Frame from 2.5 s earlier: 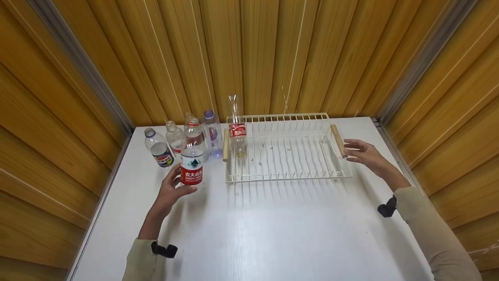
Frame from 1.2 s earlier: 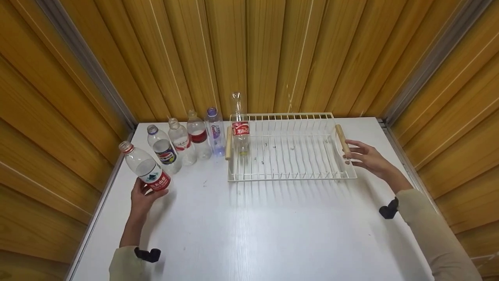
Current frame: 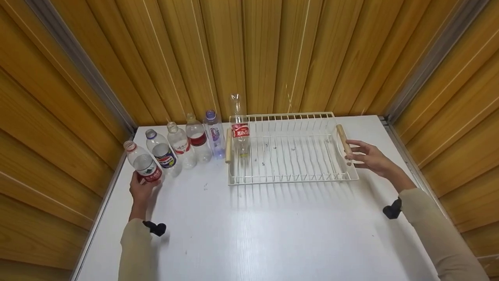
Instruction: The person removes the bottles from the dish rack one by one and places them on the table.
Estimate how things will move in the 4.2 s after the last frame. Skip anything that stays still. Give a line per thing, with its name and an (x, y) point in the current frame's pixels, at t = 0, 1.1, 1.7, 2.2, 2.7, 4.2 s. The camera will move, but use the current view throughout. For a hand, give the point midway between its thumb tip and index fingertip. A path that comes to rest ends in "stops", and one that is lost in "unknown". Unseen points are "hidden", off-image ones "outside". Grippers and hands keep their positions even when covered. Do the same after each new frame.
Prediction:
left hand: (153, 177) (150, 184) (174, 194) (206, 179) (232, 166) (234, 168)
right hand: (351, 151) (351, 152) (352, 152) (352, 151) (352, 151) (307, 135)

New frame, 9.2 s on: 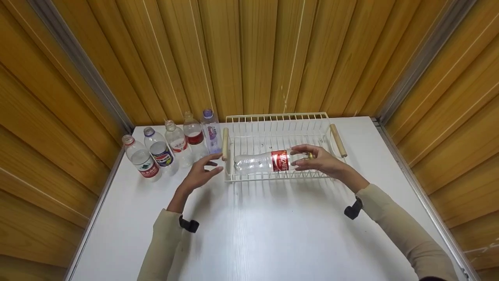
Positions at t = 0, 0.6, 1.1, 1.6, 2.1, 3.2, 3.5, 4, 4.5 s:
clear Coca-Cola bottle with yellow neck ring: (272, 162) (268, 167) (264, 174) (262, 177) (236, 168) (175, 166) (163, 171) (149, 181) (138, 190)
left hand: (226, 164) (240, 169) (247, 182) (245, 186) (223, 182) (191, 185) (181, 187) (165, 194) (148, 202)
right hand: (298, 160) (294, 164) (291, 169) (294, 166) (325, 150) (347, 149) stops

